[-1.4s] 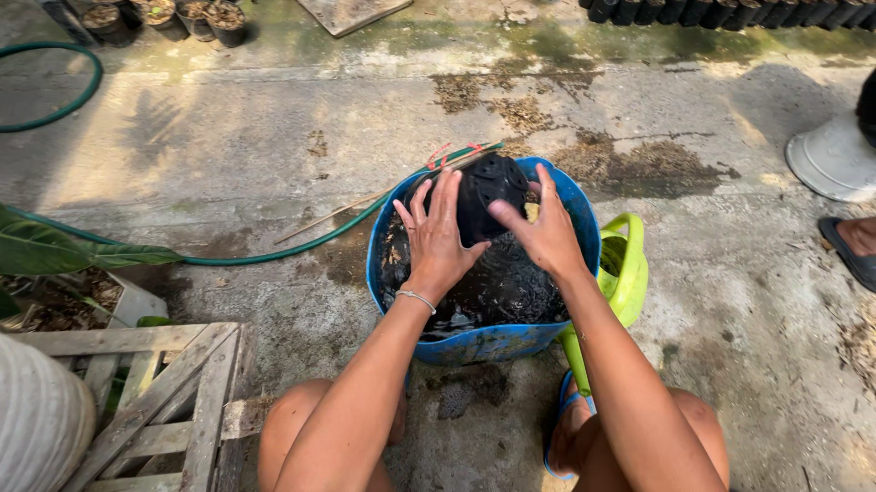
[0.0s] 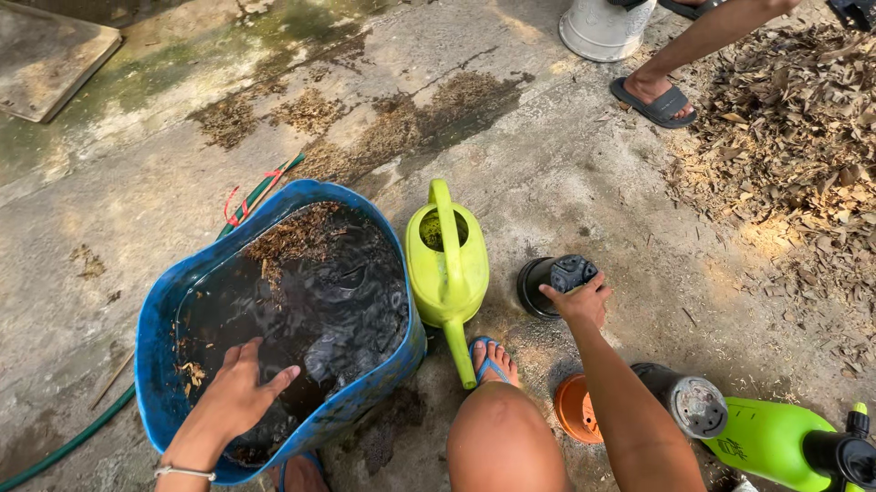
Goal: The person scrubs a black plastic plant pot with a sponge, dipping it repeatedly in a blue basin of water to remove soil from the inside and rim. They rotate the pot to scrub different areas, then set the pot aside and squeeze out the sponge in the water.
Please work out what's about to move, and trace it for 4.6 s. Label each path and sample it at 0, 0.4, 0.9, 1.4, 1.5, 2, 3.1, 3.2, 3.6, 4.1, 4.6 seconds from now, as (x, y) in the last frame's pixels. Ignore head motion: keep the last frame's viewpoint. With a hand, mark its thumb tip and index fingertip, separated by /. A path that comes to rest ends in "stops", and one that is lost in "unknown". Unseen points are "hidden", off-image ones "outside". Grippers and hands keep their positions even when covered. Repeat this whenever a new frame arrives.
black plastic plant pot: (557, 283) (506, 316) stops
yellow sponge: hidden (540, 236) (235, 288) (164, 329) (168, 329) (179, 333) (180, 333) (176, 329) (186, 326) (203, 327) (263, 305)
left hand: (295, 370)/(251, 341) (320, 330)/(292, 303) (219, 288)/(232, 273) (145, 329)/(167, 315) (153, 326)/(174, 314) (171, 331)/(181, 322) (179, 333)/(176, 327) (175, 326)/(169, 318) (189, 325)/(180, 322) (211, 329)/(196, 325) (253, 305)/(259, 307)
right hand: (537, 286)/(608, 268) (537, 216)/(536, 225) (207, 351)/(168, 261) outside/(101, 242) outside/(120, 268) outside/(67, 341) outside unknown

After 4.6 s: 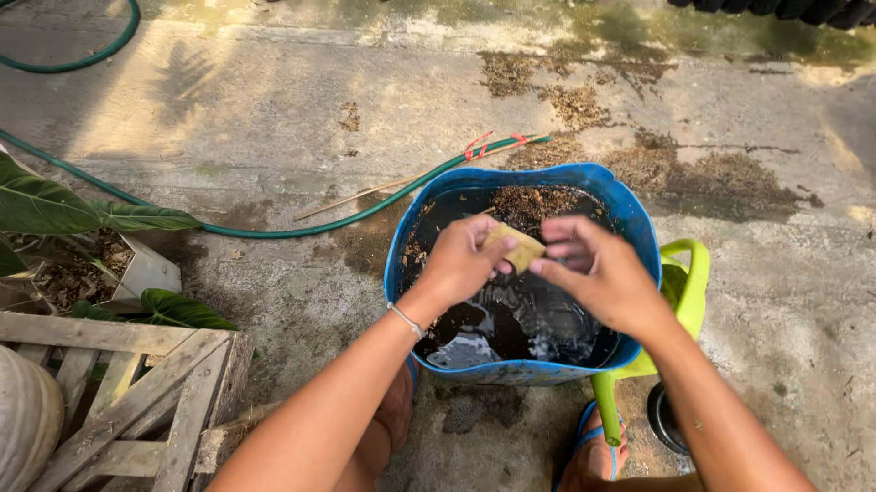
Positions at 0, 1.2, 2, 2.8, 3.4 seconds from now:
yellow sponge: (516, 247) (517, 293) hidden (530, 279) (524, 267)
left hand: (512, 242)/(510, 246) (487, 289)/(473, 282) (500, 305)/(502, 296) (531, 258)/(522, 273) (521, 258)/(520, 247)
right hand: (534, 263)/(539, 225) (530, 281)/(530, 281) (514, 310)/(511, 302) (541, 286)/(541, 280) (529, 272)/(525, 255)

